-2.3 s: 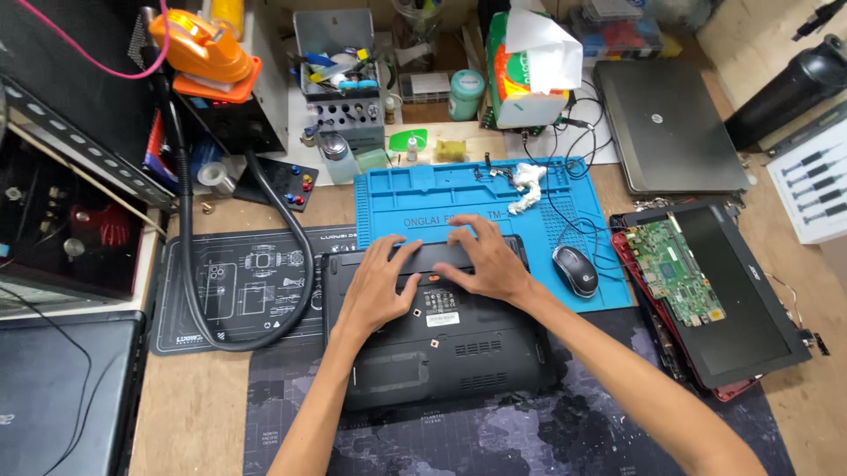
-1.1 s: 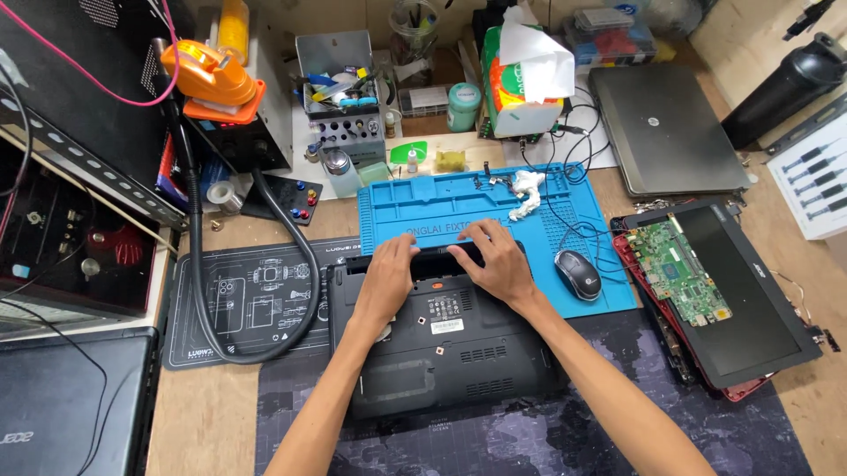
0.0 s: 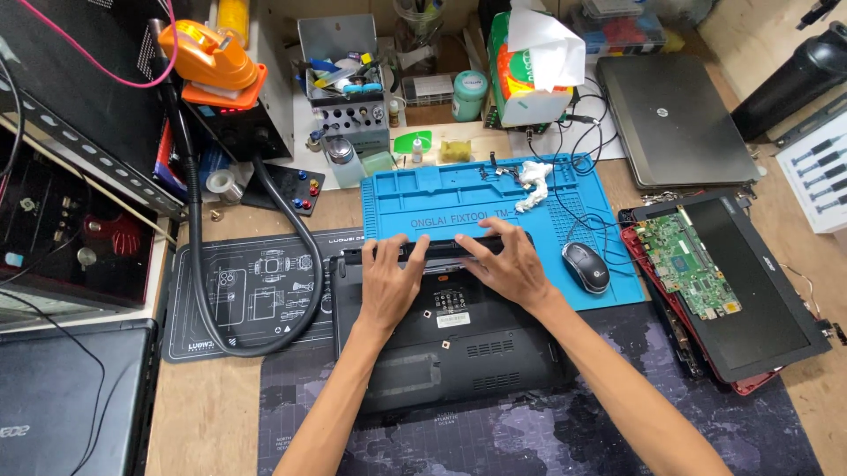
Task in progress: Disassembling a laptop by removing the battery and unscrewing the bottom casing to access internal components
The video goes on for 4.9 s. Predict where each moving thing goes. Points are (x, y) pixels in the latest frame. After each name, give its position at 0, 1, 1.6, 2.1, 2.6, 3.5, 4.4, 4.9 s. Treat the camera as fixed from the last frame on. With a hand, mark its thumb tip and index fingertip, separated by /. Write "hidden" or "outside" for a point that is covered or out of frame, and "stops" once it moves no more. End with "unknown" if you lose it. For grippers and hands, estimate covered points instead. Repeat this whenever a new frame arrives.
black laptop: (447, 331) (447, 331) (447, 331) (445, 326) (445, 324) (441, 324) (443, 309) (438, 310)
laptop battery: (430, 249) (531, 48) (540, 70) stops
left hand: (422, 253)/(428, 235) (434, 250)/(426, 220) (433, 254)/(425, 243) (429, 257)/(423, 247) (419, 292)/(417, 264) (354, 335)/(344, 310) (376, 302)/(372, 280) (391, 251)/(372, 226)
right hand: (464, 257)/(459, 236) (519, 76)/(556, 70) (482, 134)/(513, 105) (450, 291)/(459, 261) (450, 290)/(461, 265) (506, 321)/(536, 289) (504, 319)/(531, 287) (502, 319)/(522, 285)

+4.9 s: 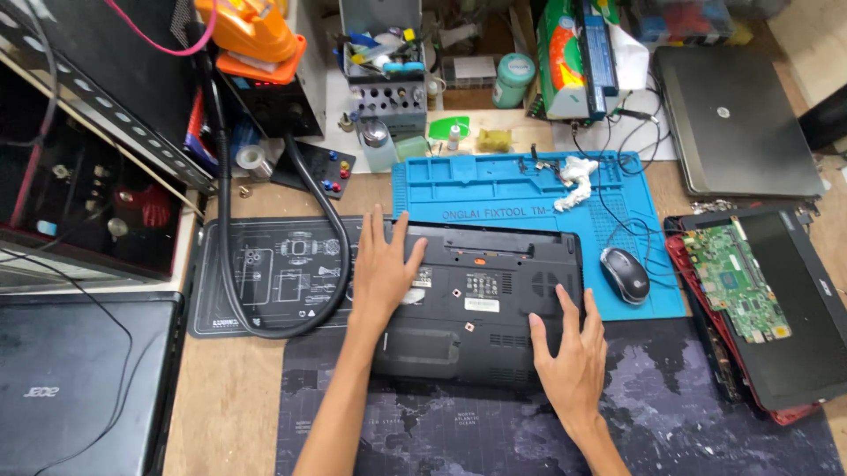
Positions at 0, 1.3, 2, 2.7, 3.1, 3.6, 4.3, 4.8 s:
precision screwdriver: hidden (474, 134) (608, 191) (601, 202) (596, 199) (596, 195) stops
left hand: (422, 241)/(403, 212) (422, 243)/(403, 218) (425, 243)/(407, 218) (426, 244)/(408, 219) (426, 241)/(408, 218) (507, 236)/(512, 225) (507, 222)/(515, 212) (507, 221)/(515, 211)
right hand: (534, 322)/(559, 288) (471, 132)/(481, 86) (620, 179)/(649, 159) (601, 186)/(636, 165) (597, 179)/(620, 172) (594, 177)/(604, 168) (597, 176)/(617, 167) (599, 179)/(610, 168)

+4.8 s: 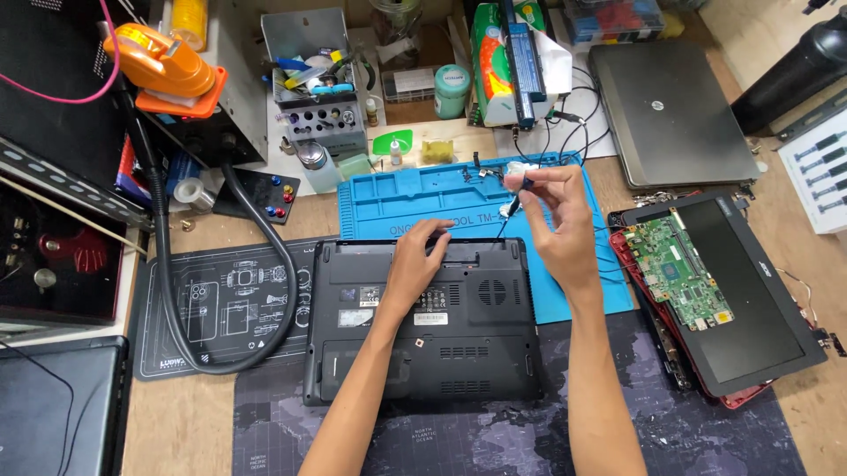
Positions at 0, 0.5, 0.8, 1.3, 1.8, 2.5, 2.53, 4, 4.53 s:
precision screwdriver: (516, 201) (517, 197) (533, 181) (545, 177) (556, 178) (541, 193) (541, 193) (501, 209) (503, 211)
left hand: (449, 234)/(456, 223) (453, 235)/(458, 223) (459, 240)/(458, 227) (452, 228)/(453, 234) (445, 224)/(453, 225) (444, 222)/(451, 219) (443, 222)/(451, 218) (444, 233)/(441, 217) (400, 210)/(406, 205)
right hand: (519, 191)/(527, 179) (518, 187)/(532, 164) (542, 175)/(578, 152) (566, 173)/(577, 170) (576, 170)/(590, 169) (577, 172)/(583, 183) (575, 172)/(583, 184) (524, 192)/(528, 197) (532, 193)/(538, 195)

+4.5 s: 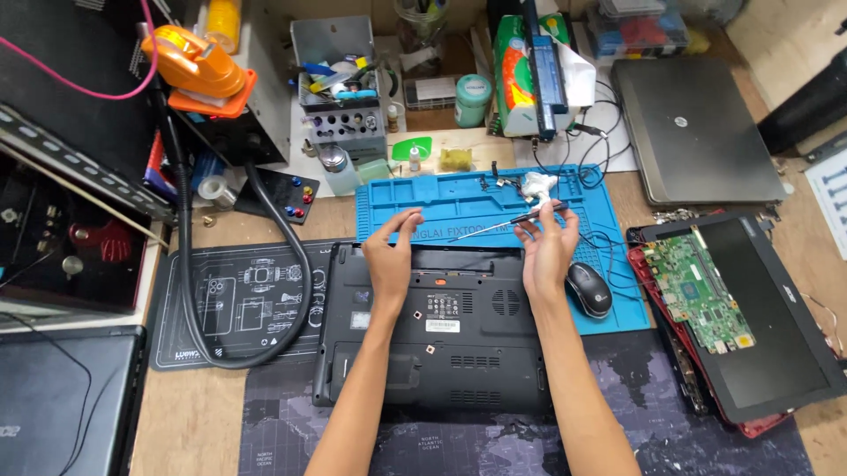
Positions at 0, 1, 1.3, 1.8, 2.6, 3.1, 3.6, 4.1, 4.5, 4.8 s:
precision screwdriver: (519, 219) (513, 220) (513, 219) (510, 220) (510, 222) (510, 222) (511, 224) (511, 223) (512, 217) (465, 215)
left hand: (416, 215)/(422, 210) (388, 211)/(389, 209) (386, 205)/(389, 193) (363, 214)/(374, 218) (365, 214)/(383, 215) (368, 213)/(387, 212) (358, 262)/(338, 237) (362, 313)/(326, 291) (356, 315)/(325, 298) (348, 298)/(326, 289)
right hand: (549, 203)/(554, 205) (537, 201)/(547, 198) (537, 200)/(547, 196) (534, 201)/(546, 196) (534, 200)/(544, 197) (534, 200)/(545, 197) (537, 202)/(548, 199) (537, 202)/(547, 198) (536, 203)/(545, 200) (471, 212)/(485, 208)

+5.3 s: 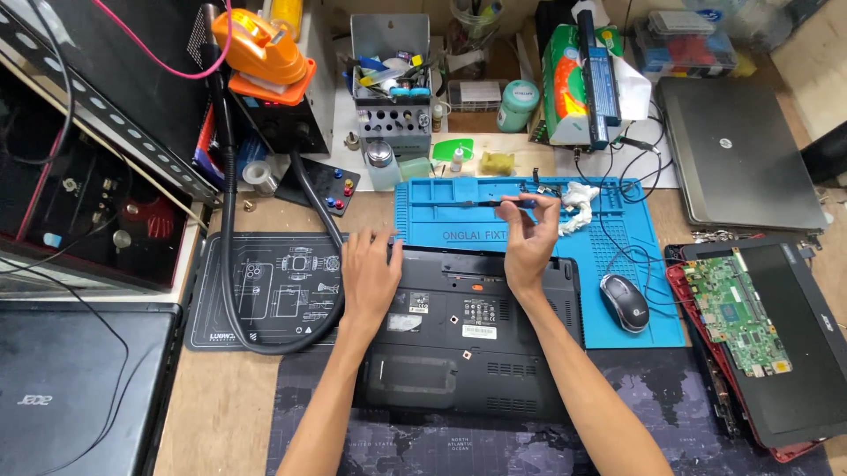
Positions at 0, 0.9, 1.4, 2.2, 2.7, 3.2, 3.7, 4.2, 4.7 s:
precision screwdriver: (492, 204) (505, 195) (503, 196) (502, 196) (509, 205) (421, 225) (412, 219) (403, 223) (395, 225)
left hand: (399, 240)/(396, 237) (426, 188)/(431, 186) (403, 191)/(413, 188) (410, 200)/(419, 191) (375, 245)/(392, 230) (367, 244)/(385, 232) stops
right hand: (507, 202)/(521, 198) (526, 194)/(538, 194) (524, 193)/(536, 193) (521, 193)/(534, 192) (528, 196)/(549, 188) (431, 210)/(449, 197) (421, 207)/(438, 191) (403, 211)/(423, 197) (395, 215)/(413, 199)

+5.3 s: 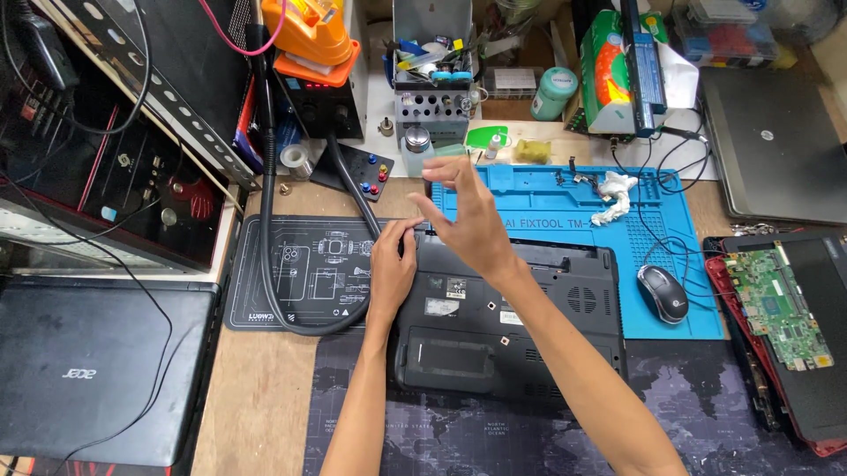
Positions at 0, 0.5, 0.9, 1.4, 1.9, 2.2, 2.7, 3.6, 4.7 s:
precision screwdriver: (429, 196) (440, 200) (440, 202) (436, 194) (439, 195) (468, 188) (552, 209) (563, 226) (638, 388)
left hand: (408, 230)/(426, 217) (410, 230)/(427, 217) (411, 230)/(427, 219) (413, 230)/(428, 221) (418, 233)/(429, 223) (425, 236)/(428, 221) (424, 229)/(435, 228) (460, 175)/(445, 175) (414, 312)/(399, 289)
right hand: (413, 196)/(429, 175) (437, 181)/(441, 172) (433, 186)/(447, 171) (423, 198)/(435, 173) (431, 196)/(439, 166) (476, 179)/(493, 149) (567, 197)/(602, 180) (577, 212)/(603, 193) (650, 346)/(628, 368)

